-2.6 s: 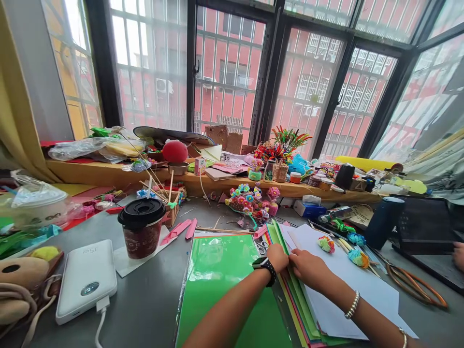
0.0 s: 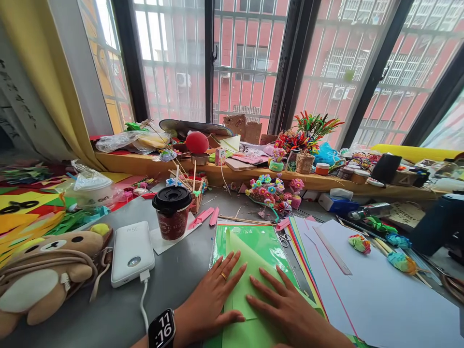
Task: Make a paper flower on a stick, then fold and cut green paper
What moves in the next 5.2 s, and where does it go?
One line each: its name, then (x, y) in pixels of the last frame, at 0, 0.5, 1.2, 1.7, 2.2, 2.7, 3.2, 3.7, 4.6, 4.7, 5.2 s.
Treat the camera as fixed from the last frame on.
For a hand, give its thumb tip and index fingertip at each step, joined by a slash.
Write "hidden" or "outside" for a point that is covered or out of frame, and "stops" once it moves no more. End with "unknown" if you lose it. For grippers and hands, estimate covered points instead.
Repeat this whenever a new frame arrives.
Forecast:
light green paper sheet: (254, 302) (260, 317) (259, 329) hidden hidden hidden hidden (263, 338) hidden hidden hidden
left hand: (244, 323)/(248, 267) (230, 337)/(237, 262) (229, 347)/(241, 271) unknown

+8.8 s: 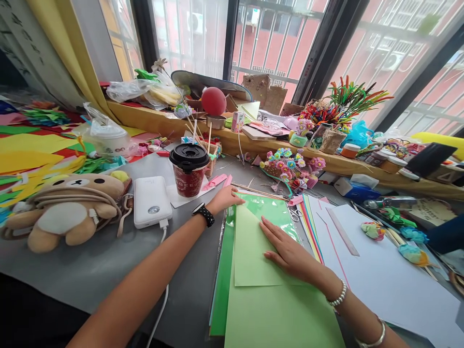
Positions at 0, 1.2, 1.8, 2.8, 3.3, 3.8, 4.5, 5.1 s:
light green paper sheet: (273, 289) (277, 282) (278, 282) (309, 249) hidden hidden hidden hidden
left hand: (246, 202)/(239, 192) (257, 200)/(255, 197) (260, 205)/(256, 209) (312, 185)/(309, 186) (348, 201)/(370, 193) (339, 204)/(343, 223) (332, 206)/(342, 227) (336, 207)/(336, 224)
right hand: (265, 254)/(259, 223) (260, 202)/(256, 206) (261, 199)/(263, 206) (327, 161)/(321, 166) unknown

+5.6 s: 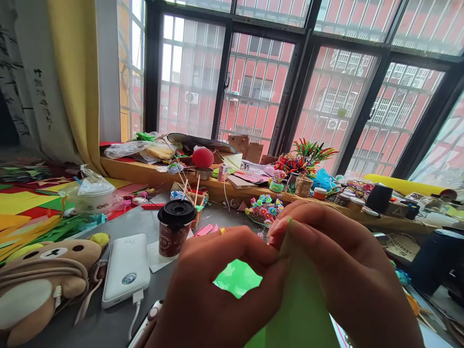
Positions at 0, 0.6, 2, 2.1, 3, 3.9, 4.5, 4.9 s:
light green paper sheet: (299, 304) (300, 305) (279, 300) (279, 300) (291, 294) (291, 285) (296, 280) (294, 295)
left hand: (279, 261)/(284, 274) (279, 267)/(284, 281) (260, 223)/(262, 226) (262, 223)/(263, 225) (271, 233)/(271, 233) (269, 235)/(267, 240) (272, 248)/(270, 253) (269, 246)/(267, 251)
right hand: (285, 226)/(282, 240) (288, 218)/(285, 242) (272, 261)/(285, 271) (272, 261)/(285, 272) (288, 246)/(302, 261) (287, 243)/(283, 252) (298, 224)/(294, 227) (295, 242)/(294, 245)

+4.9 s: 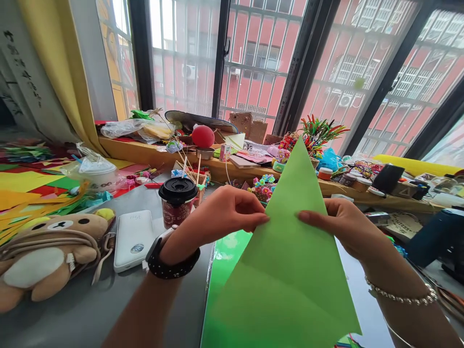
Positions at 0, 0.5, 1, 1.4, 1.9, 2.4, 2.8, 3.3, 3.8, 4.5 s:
light green paper sheet: (294, 266) (287, 271) (272, 303) (268, 304) (272, 283) (259, 270) (254, 278) (251, 287) (256, 310) (253, 311)
left hand: (270, 220)/(268, 225) (259, 242)/(252, 245) (246, 268)/(239, 272) (239, 267)/(232, 271) (241, 257)/(235, 261) (234, 251)/(229, 255) (226, 251)/(221, 255) (225, 256)/(221, 260) (231, 267)/(222, 269) (228, 276)/(221, 254)
right hand: (298, 217)/(296, 220) (291, 217)/(291, 222) (275, 252)/(275, 259) (274, 249)/(276, 256) (280, 249)/(288, 258) (284, 260)/(291, 270) (283, 273)/(299, 280) (293, 263)/(295, 273) (247, 302)/(235, 269) unknown

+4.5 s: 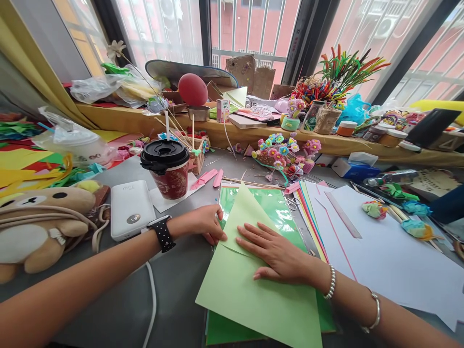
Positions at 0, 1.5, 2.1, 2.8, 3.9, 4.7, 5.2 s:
light green paper sheet: (257, 273) (259, 270) (256, 274) (259, 267) (259, 265) (253, 261) (250, 263)
left hand: (230, 242)/(222, 222) (230, 282)/(239, 247) (228, 281)/(236, 247) (229, 271)/(238, 245) unknown

